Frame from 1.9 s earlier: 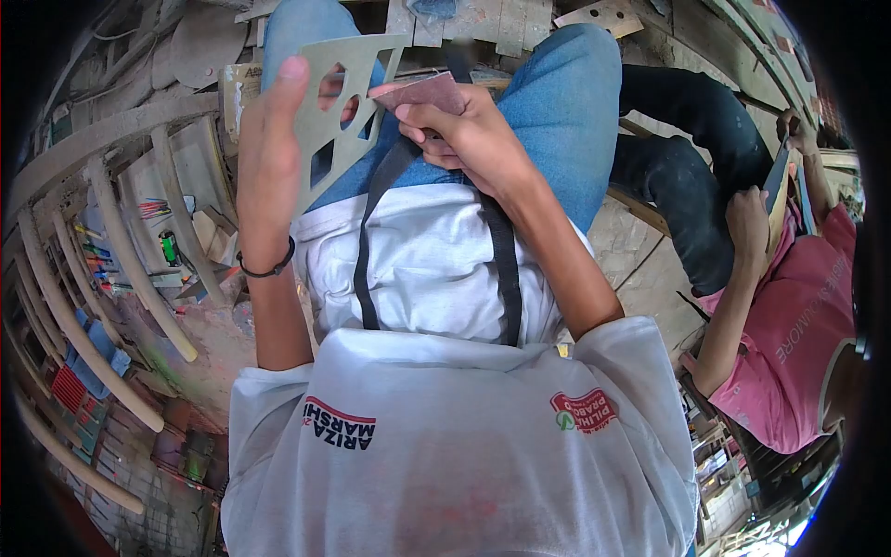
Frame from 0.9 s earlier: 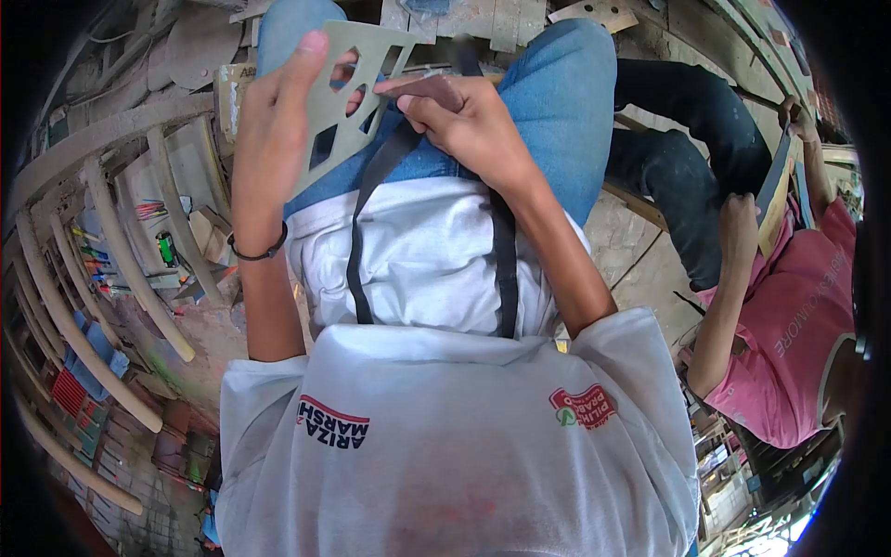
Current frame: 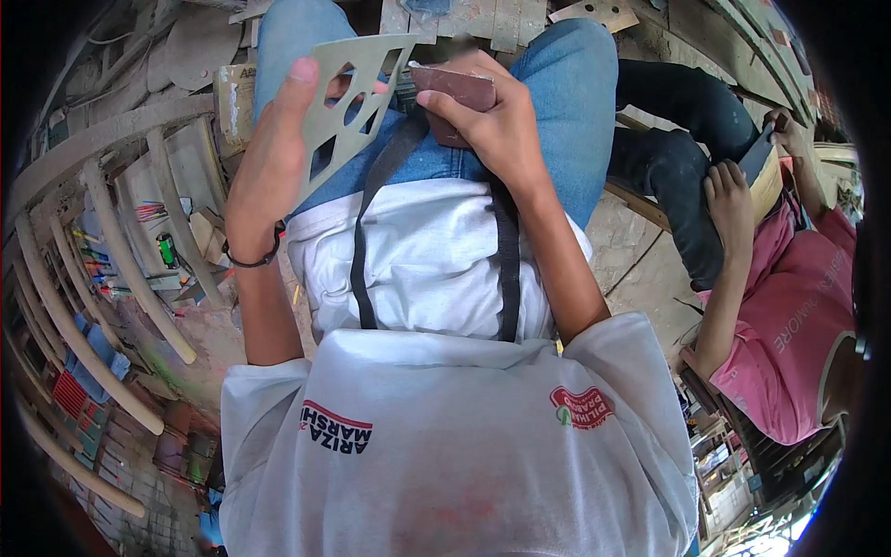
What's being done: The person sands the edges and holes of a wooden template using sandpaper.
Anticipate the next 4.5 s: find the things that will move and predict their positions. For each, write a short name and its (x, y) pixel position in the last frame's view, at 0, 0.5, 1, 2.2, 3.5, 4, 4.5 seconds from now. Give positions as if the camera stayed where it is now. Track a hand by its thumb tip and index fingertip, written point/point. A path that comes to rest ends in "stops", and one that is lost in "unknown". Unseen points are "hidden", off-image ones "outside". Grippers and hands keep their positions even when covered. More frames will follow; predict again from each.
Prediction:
grey-green template with shaped holes: (344, 107) (354, 103) (370, 94) (374, 87) (379, 84) (385, 86) (360, 113)
folded reddish-brown sandpaper: (455, 95) (443, 96) (437, 99) (432, 93) (436, 90) (444, 95) (506, 109)
left hand: (304, 53)/(370, 70) (313, 46)/(374, 74) (354, 41)/(371, 78) (383, 6)/(382, 81) (380, 12)/(375, 74) (389, 13)/(380, 71) (332, 61)/(361, 105)
right hand: (425, 99)/(430, 77) (422, 97)/(415, 75) (421, 99)/(414, 73) (428, 105)/(419, 90) (431, 103)/(422, 91) (433, 101)/(424, 93) (495, 109)/(497, 80)

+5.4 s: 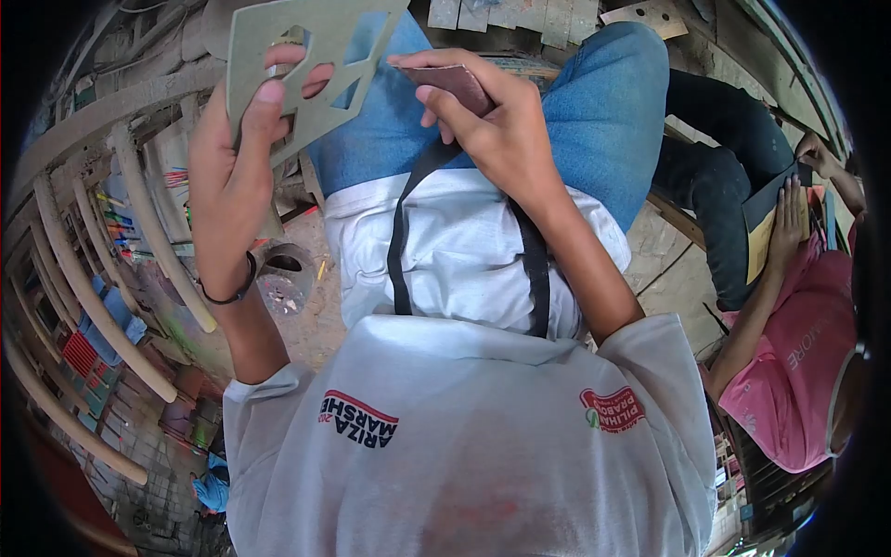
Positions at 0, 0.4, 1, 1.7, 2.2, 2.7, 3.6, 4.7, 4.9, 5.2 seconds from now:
grey-green template with shaped holes: (303, 72) (320, 64) (351, 53) (323, 59) (311, 79) (331, 75) (372, 36) (412, 26) (410, 27) (417, 30)
folded reddish-brown sandpaper: (450, 85) (428, 79) (413, 62) (463, 78) (452, 92) (422, 112) (420, 69) (458, 58) (467, 48) (511, 24)
left hand: (269, 75)/(301, 56) (290, 68)/(317, 47) (327, 49)/(339, 37) (295, 54)/(318, 44) (283, 99)/(302, 70) (306, 97)/(321, 72) (370, 9)/outside outside outside (419, 8)/outside
right hand: (427, 97)/(405, 68) (408, 86)/(385, 62) (399, 68)/(383, 50) (454, 80)/(444, 53) (430, 112)/(414, 79) (409, 116)/(378, 76) (436, 78)/(412, 49) (440, 74)/(443, 84) (448, 55)/(446, 60) (511, 23)/(500, 25)

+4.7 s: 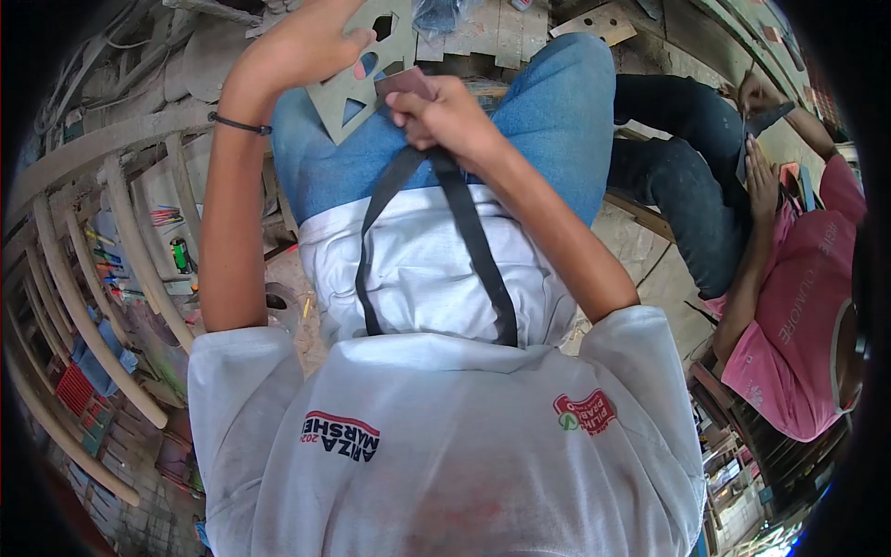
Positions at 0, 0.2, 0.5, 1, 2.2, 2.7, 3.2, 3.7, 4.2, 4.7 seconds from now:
grey-green template with shaped holes: (362, 61) (359, 62) (363, 65) (346, 66) (343, 66) (340, 65) (331, 73) (342, 64) (343, 67) (333, 67)
folded reddish-brown sandpaper: (406, 86) (411, 76) (448, 48) (400, 77) (383, 81) (381, 91) (375, 107) (401, 79) (402, 70) (436, 67)
left hand: (366, 35)/(385, 1) (359, 33)/outside (362, 45)/(378, 3) (343, 40)/(342, 14) (338, 40)/(336, 21) (331, 44)/(333, 22) (319, 53)/(316, 31) (337, 41)/(330, 14) (330, 41)/(339, 8) (315, 51)/(316, 25)
right hand: (392, 102)/(395, 112) (395, 84)/(393, 89) (448, 48)/(438, 51) (404, 71)/(399, 75) (368, 81)/(356, 94) (369, 89)/(354, 98) (378, 114)/(363, 97) (419, 88)/(385, 64) (418, 72)/(378, 56) (438, 87)/(404, 73)

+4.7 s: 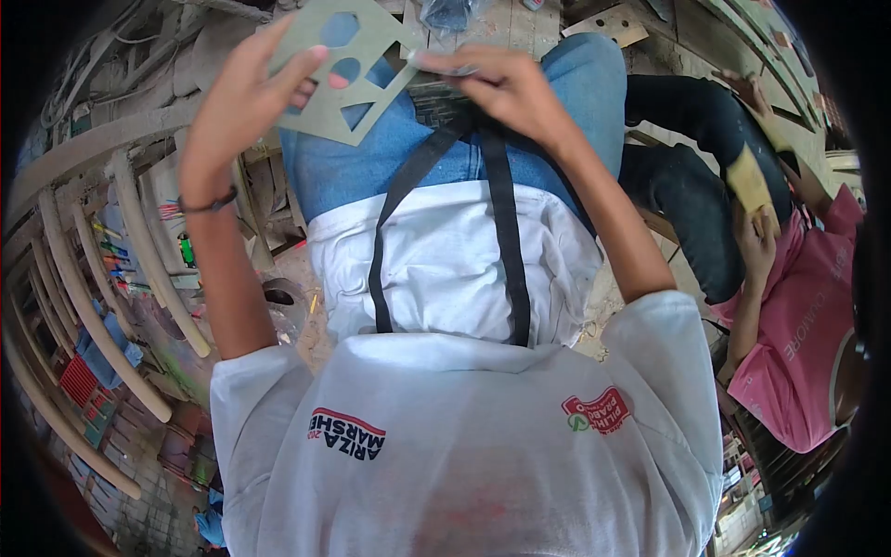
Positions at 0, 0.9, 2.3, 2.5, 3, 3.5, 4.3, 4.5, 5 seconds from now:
grey-green template with shaped holes: (341, 67) (274, 116) (250, 139) (249, 143) (246, 147) (245, 144) (246, 135) (248, 132) (240, 128)
folded reddish-brown sandpaper: (445, 68) (358, 114) (316, 158) (322, 181) (310, 146) (310, 137) (322, 159) (332, 153) (312, 146)
left hand: (323, 51)/(324, 24) (252, 117)/(236, 83) (247, 173)/(230, 133) (246, 174)/(227, 136) (276, 196)/(234, 148) (271, 186)/(226, 145) (262, 171)/(229, 126) (255, 170)/(223, 126) (248, 170)/(219, 126)
right hand: (448, 89)/(414, 74) (351, 135)/(335, 115) (322, 170)/(297, 154) (328, 192)/(310, 185) (311, 160)/(314, 164) (312, 154)/(309, 156) (334, 168)/(305, 162) (343, 164)/(312, 157) (342, 150)/(307, 146)

